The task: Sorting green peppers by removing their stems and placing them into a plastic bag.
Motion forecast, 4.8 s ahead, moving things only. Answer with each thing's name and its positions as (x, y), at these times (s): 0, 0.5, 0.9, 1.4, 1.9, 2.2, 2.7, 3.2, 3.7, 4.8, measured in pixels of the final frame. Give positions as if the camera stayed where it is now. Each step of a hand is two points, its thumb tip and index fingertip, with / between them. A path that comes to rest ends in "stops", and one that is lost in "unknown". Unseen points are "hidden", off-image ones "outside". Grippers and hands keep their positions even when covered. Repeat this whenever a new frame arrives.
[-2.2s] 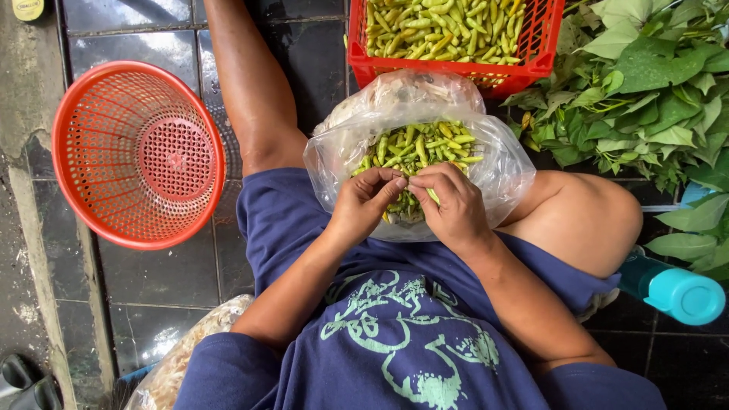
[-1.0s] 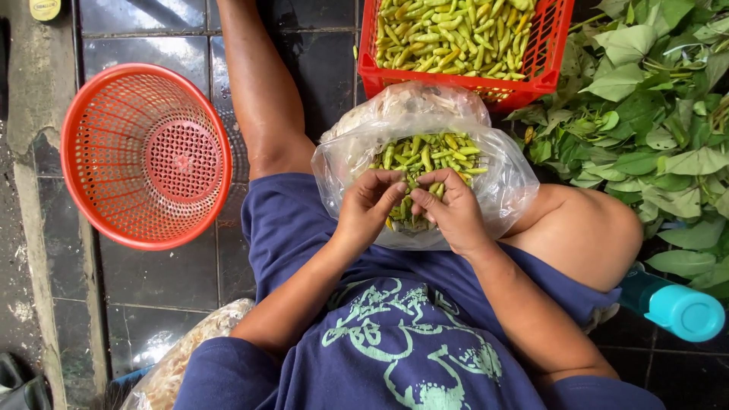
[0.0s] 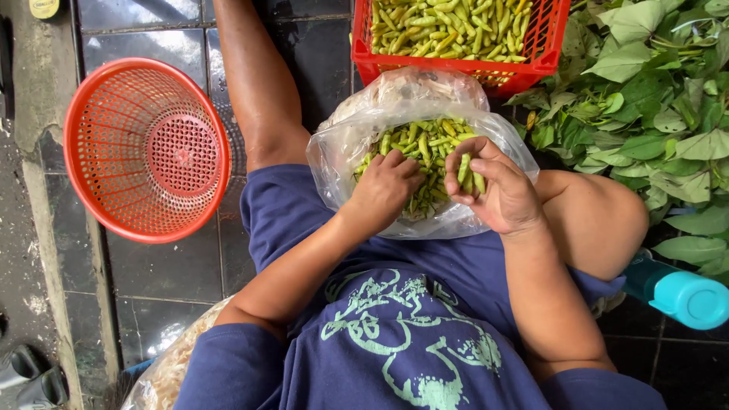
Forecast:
handful of green chili peppers: (470, 175) (440, 178) (429, 183) (449, 183) (429, 195) (425, 187) (418, 201) (418, 204) (444, 189) (438, 190)
left hand: (411, 184)/(418, 182) (406, 164)/(401, 170) (400, 167)/(398, 178) (385, 179)/(376, 170) (385, 189)/(373, 182) (399, 190)/(389, 169) (402, 193)/(400, 201) (398, 195)/(396, 203) (365, 193)/(349, 186) (388, 189)/(389, 183)
right hand: (475, 163)/(459, 148) (415, 184)/(420, 167) (418, 178)/(417, 172) (452, 163)/(445, 163) (418, 174)/(418, 176) (409, 180)/(408, 176) (397, 208)/(405, 193) (401, 217)/(410, 205) (444, 164)/(429, 163) (435, 161)/(427, 174)

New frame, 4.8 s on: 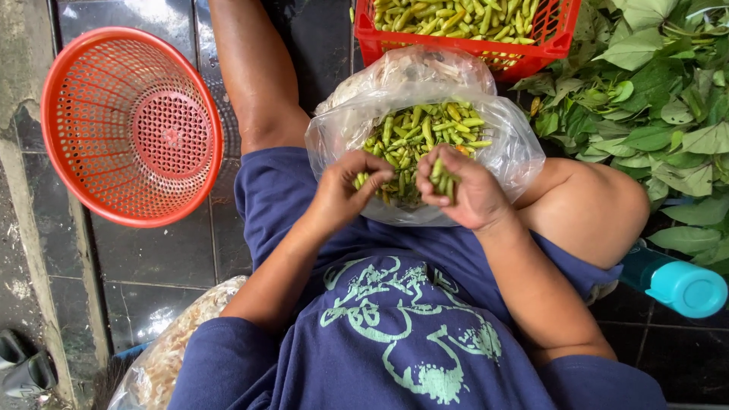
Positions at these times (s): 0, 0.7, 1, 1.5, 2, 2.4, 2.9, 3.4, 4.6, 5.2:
handful of green chili peppers: (443, 179) (439, 180) (438, 183) (430, 169) (442, 173) (427, 180) (427, 182) (447, 170) (441, 165) (473, 157)
left hand: (391, 177)/(393, 170) (356, 153)/(354, 156) (363, 166)/(357, 158) (393, 172)/(392, 169) (406, 181)/(406, 185) (397, 160)/(400, 156) (393, 161)/(396, 160) (385, 166)/(375, 149) (408, 173)/(410, 171) (382, 172)/(387, 155)
right hand: (441, 148)/(432, 162) (432, 156)/(426, 157) (429, 158)/(423, 159) (417, 163)/(412, 159) (442, 140)/(431, 155) (404, 184)/(409, 178) (402, 190)/(404, 174) (434, 161)/(431, 149) (427, 154)/(425, 153) (481, 122)/(467, 132)

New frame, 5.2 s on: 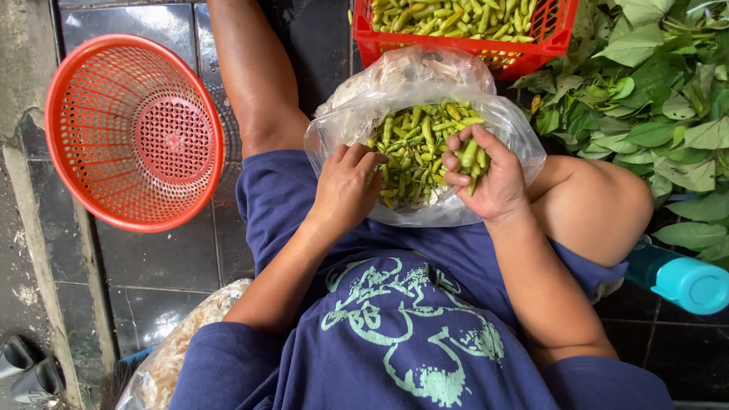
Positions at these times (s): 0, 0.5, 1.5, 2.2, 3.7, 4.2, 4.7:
handful of green chili peppers: (472, 161) (456, 175) (443, 176) (442, 178) (436, 178) (452, 173) (435, 171)
left hand: (381, 176)/(385, 159) (375, 176)/(367, 170) (375, 163)/(373, 146) (373, 183)/(375, 175) (400, 162)/(398, 173) (394, 179)/(386, 175) (387, 155)/(384, 162)
right hand: (480, 125)/(466, 135) (450, 140)/(445, 142) (423, 165)/(423, 164) (430, 158)/(422, 146) (415, 185)/(413, 172) (444, 157)/(436, 142) (408, 182)/(413, 160)

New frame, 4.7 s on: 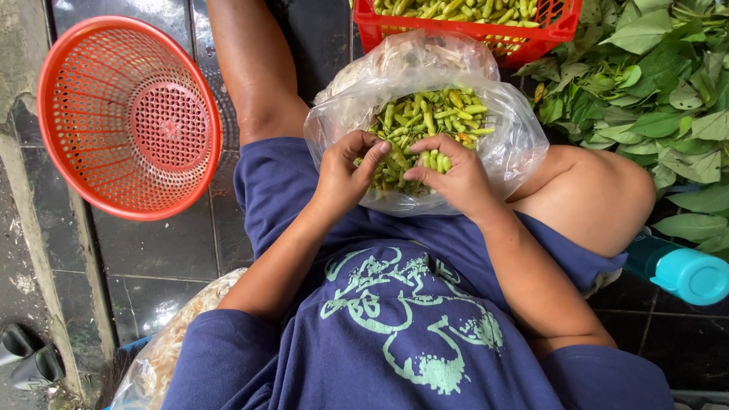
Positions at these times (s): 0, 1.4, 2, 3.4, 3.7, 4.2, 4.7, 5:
handful of green chili peppers: (435, 162) (439, 177) (446, 160) (478, 116) hidden hidden hidden hidden
left hand: (387, 145)/(383, 151) (408, 155)/(406, 163) (404, 145)/(406, 153) (390, 160)/(388, 154) (393, 160)/(392, 156) (395, 135)/(390, 114) (392, 207)/(381, 192) (394, 165)/(399, 150)
right hand: (407, 172)/(413, 150) (423, 190)/(413, 178) (424, 164)/(423, 150) (478, 93)/(466, 99) outside (429, 205)/(435, 205) (408, 181)/(418, 167) (398, 174)/(399, 161)

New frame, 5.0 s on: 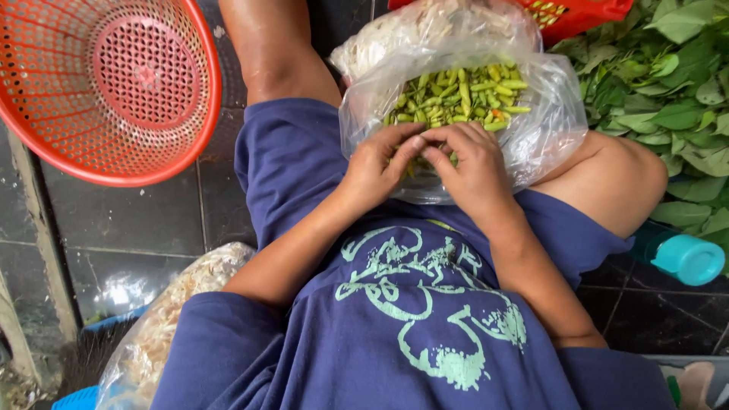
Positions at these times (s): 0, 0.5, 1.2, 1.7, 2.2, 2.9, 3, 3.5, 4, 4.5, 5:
small bunch of green chili peppers: hidden (406, 143) (383, 135) (405, 157) (403, 150) (396, 137) (395, 135) (399, 155) (380, 139) (379, 139) (395, 148)
left hand: (422, 142)/(425, 126) (392, 116)/(418, 118) (371, 104)/(391, 106) (412, 130)/(423, 130) (421, 148)/(424, 154) (389, 123)/(404, 111) (388, 120)/(402, 108) (428, 168)/(426, 153) (379, 118)/(393, 107) (382, 115)/(393, 110) (417, 145)/(416, 150)
right hand: (421, 152)/(424, 138) (408, 159)/(419, 152) (428, 152)/(440, 146) (430, 154)/(437, 141) (438, 150)/(437, 156) (415, 167)/(420, 162) (418, 174)/(424, 168) (431, 150)/(430, 152) (447, 136)/(453, 115) (428, 150)/(427, 149) (424, 151)/(425, 151)

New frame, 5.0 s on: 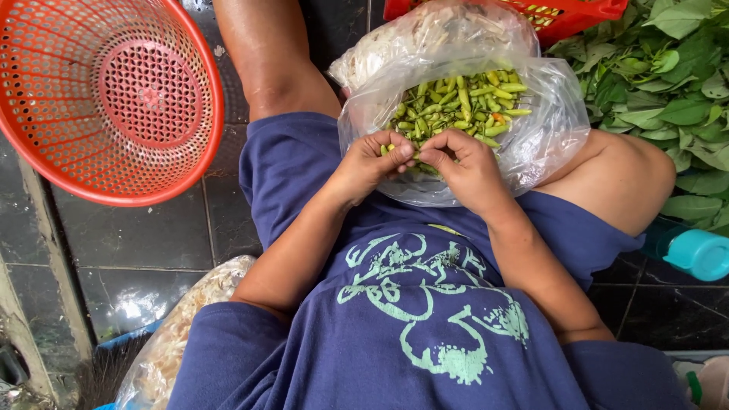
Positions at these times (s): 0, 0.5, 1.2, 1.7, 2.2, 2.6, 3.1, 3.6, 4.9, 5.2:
small bunch of green chili peppers: (391, 150) (392, 152) (378, 146) (389, 153) (382, 137) (372, 140) (388, 144) (388, 158) (389, 143) (381, 137)
left hand: (413, 146)/(411, 151) (401, 145)/(402, 150) (382, 133)/(384, 126) (414, 154)/(414, 152) (385, 130)/(392, 116) (370, 128)/(387, 117) (408, 153)/(406, 134) (404, 146)/(404, 156) (413, 146)/(411, 137) (406, 133)/(402, 131)
right hand: (419, 152)/(421, 152) (435, 134)/(434, 136) (409, 156)/(417, 146) (418, 142)/(422, 145) (414, 150)/(413, 142) (380, 165)/(390, 164) (410, 153)/(414, 142) (413, 161)/(414, 161) (412, 150)/(427, 147) (417, 142)/(435, 142)

